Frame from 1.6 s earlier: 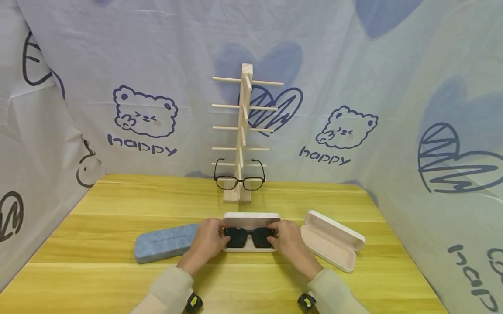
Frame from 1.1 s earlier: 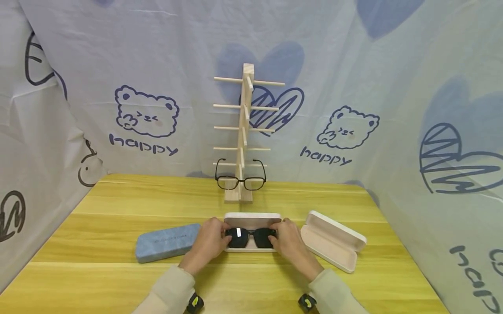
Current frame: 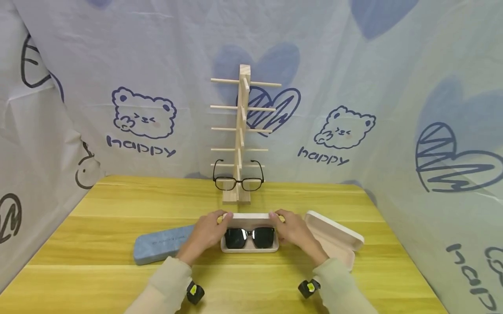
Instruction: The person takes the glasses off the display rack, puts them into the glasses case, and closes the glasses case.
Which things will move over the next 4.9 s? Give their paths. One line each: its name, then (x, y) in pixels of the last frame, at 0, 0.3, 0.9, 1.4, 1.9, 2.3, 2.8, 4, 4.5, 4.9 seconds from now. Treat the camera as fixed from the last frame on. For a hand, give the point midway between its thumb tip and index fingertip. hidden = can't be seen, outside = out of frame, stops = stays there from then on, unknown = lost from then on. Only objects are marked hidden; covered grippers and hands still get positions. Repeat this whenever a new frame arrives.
black-framed clear glasses: (238, 182) (238, 182) (238, 182) (238, 182) (238, 182) (238, 182) (238, 182) (240, 182) (243, 195) (247, 210)
left hand: (229, 209) (231, 213) (231, 220) (232, 223) (232, 227) (230, 234) (214, 190) (217, 172) (219, 186) (220, 195)
right hand: (268, 211) (266, 215) (268, 225) (269, 228) (269, 229) (271, 232) (268, 200) (261, 178) (264, 186) (270, 194)

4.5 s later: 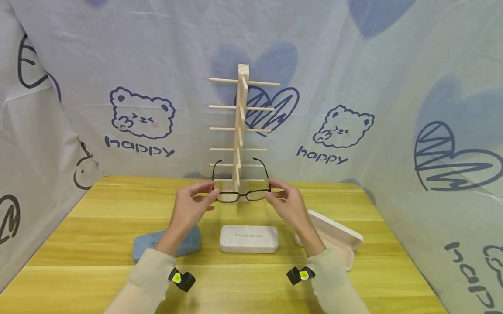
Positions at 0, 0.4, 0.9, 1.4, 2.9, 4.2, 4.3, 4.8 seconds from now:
black-framed clear glasses: (242, 194) (246, 210) (248, 217) (248, 219) (249, 220) (247, 224) (247, 224) (253, 223)
left hand: (218, 186) (219, 195) (224, 202) (224, 203) (229, 211) (226, 212) (227, 212) (233, 210)
right hand: (263, 186) (269, 194) (269, 203) (265, 212) (265, 213) (262, 215) (263, 216) (272, 217)

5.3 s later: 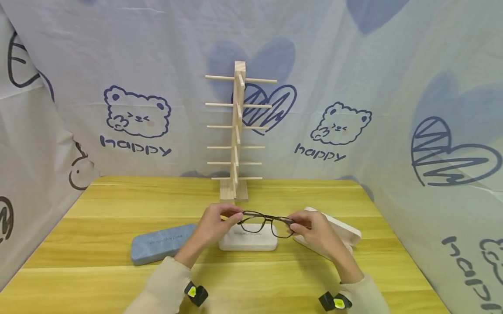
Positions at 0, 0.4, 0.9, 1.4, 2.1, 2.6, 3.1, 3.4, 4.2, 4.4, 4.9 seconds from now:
black-framed clear glasses: (267, 224) (282, 226) (303, 233) (317, 236) (323, 238) (323, 240) stops
white glasses case: (336, 230) (336, 230) (336, 230) (336, 230) (336, 230) (336, 230) (336, 230) (336, 230) (328, 239) stops
left hand: (242, 212) (257, 212) (277, 216) (290, 220) (297, 221) (297, 222) (293, 218) (300, 203) (302, 208) (302, 208) (303, 212)
right hand: (285, 219) (300, 222) (319, 230) (332, 235) (338, 237) (338, 240) (343, 238) (355, 221) (343, 227) (343, 228) (341, 232)

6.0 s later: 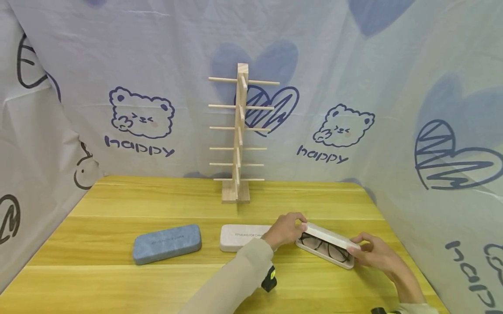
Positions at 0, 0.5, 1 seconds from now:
left hand: (303, 221) (302, 224) (300, 231)

